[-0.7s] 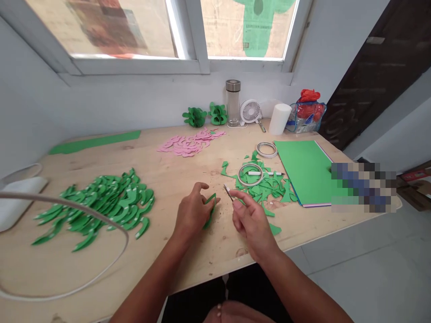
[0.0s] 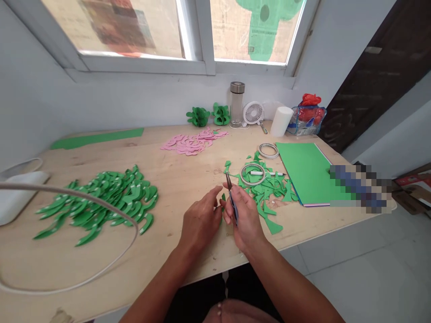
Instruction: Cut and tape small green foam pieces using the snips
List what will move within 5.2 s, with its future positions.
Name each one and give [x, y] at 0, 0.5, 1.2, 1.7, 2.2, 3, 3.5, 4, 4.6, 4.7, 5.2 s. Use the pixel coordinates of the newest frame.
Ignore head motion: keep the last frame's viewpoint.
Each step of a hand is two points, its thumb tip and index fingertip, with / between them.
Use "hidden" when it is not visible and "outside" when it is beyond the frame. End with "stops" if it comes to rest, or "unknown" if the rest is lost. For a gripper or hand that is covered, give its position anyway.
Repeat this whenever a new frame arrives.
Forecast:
blue-handled thread snips: [232, 200] [279, 206] [306, 220] [302, 222] [263, 222] [234, 227] [233, 228] stops
wavy green foam piece: [223, 203] [212, 204] [212, 204] [212, 204] hidden hidden hidden hidden hidden hidden hidden
small white tape piece: hidden hidden hidden [276, 196] [236, 196] [224, 202] stops
left hand: [216, 208]/[221, 190] [214, 196]/[211, 184] [273, 200]/[270, 206] [271, 197]/[272, 202] [236, 195]/[236, 199] [226, 200]/[227, 205] [225, 200]/[227, 205] [226, 202]/[227, 201] stops
right hand: [234, 186]/[225, 187] [280, 198]/[270, 189] [308, 225]/[304, 207] [299, 224]/[298, 205] [261, 228]/[263, 201] [231, 236]/[227, 208] [230, 236]/[228, 207] [228, 237]/[227, 207] stops

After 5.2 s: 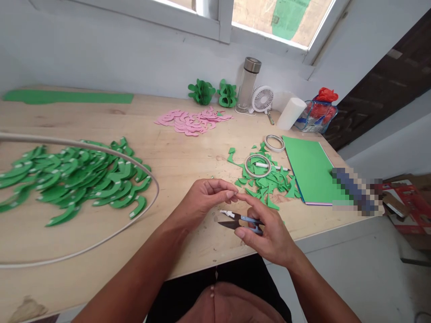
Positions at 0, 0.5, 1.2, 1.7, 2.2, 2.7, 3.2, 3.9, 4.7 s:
blue-handled thread snips: [241, 222] [241, 222] [241, 221] [240, 221] [239, 217] [261, 205] [272, 175] [268, 180] [269, 182]
small white tape piece: [235, 196] [235, 197] [235, 197] [235, 197] [234, 193] [234, 189] [232, 189] [229, 187] [228, 192]
left hand: [236, 194]/[237, 193] [238, 197]/[237, 193] [236, 197]/[237, 193] [237, 194]/[236, 194] [235, 193]/[234, 192] [235, 188]/[234, 186] [235, 188]/[232, 185] [232, 186]/[226, 182] [231, 190]/[227, 180]
right hand: [237, 231]/[236, 198] [236, 231]/[235, 197] [235, 230]/[235, 198] [236, 229]/[235, 198] [232, 227]/[234, 194] [254, 209]/[260, 181] [268, 177]/[275, 167] [270, 182]/[272, 173] [234, 195]/[228, 192]

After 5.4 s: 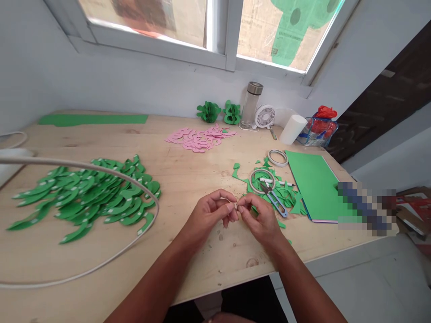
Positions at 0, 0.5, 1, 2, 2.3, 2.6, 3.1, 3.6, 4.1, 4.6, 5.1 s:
left hand: [237, 205]/[236, 204] [236, 204]/[233, 206] [234, 206]/[231, 204] [237, 207]/[232, 201] [236, 209]/[234, 204] [237, 210]/[239, 209] [238, 209]/[240, 205] [236, 209]/[238, 212] [236, 210]/[238, 212] [236, 211]/[236, 215] [236, 211]/[236, 215]

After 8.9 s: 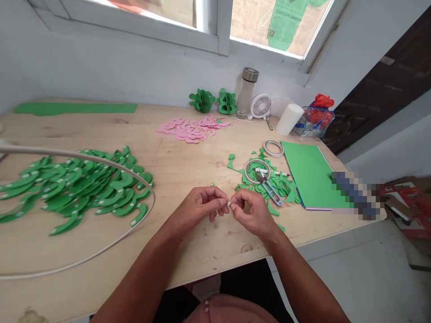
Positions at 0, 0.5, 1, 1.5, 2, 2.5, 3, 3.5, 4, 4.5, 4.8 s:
left hand: [228, 202]/[229, 206] [218, 192]/[217, 195] [205, 219]/[204, 211] [223, 214]/[224, 210] [226, 211]/[228, 212] [225, 212]/[226, 214] [224, 214]/[225, 211] [226, 214]/[226, 216] [227, 210]/[226, 211] [229, 209]/[230, 211] [230, 210]/[230, 212]

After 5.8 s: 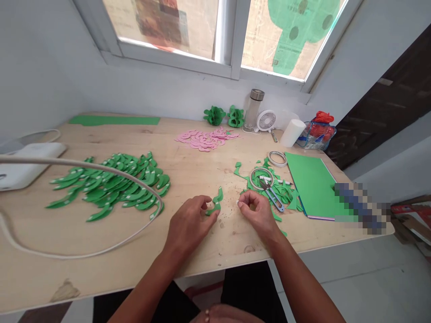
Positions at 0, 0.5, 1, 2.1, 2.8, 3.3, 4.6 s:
wavy green foam piece: [216, 203] [218, 201] [223, 197] [218, 184] [217, 189] [214, 189] [213, 191]
small white tape piece: [238, 204] [237, 202] [233, 186] [226, 170] [223, 176] hidden hidden
left hand: [215, 212]/[212, 204] [208, 204]/[208, 209] [212, 201]/[212, 205] [219, 182]/[221, 180] [225, 186]/[224, 189] [219, 181]/[220, 186] [217, 183]/[220, 185]
right hand: [239, 205]/[240, 206] [239, 204]/[240, 205] [234, 188]/[236, 191] [230, 171]/[232, 175] [224, 176]/[226, 179] [224, 181]/[223, 183] [220, 181]/[220, 187]

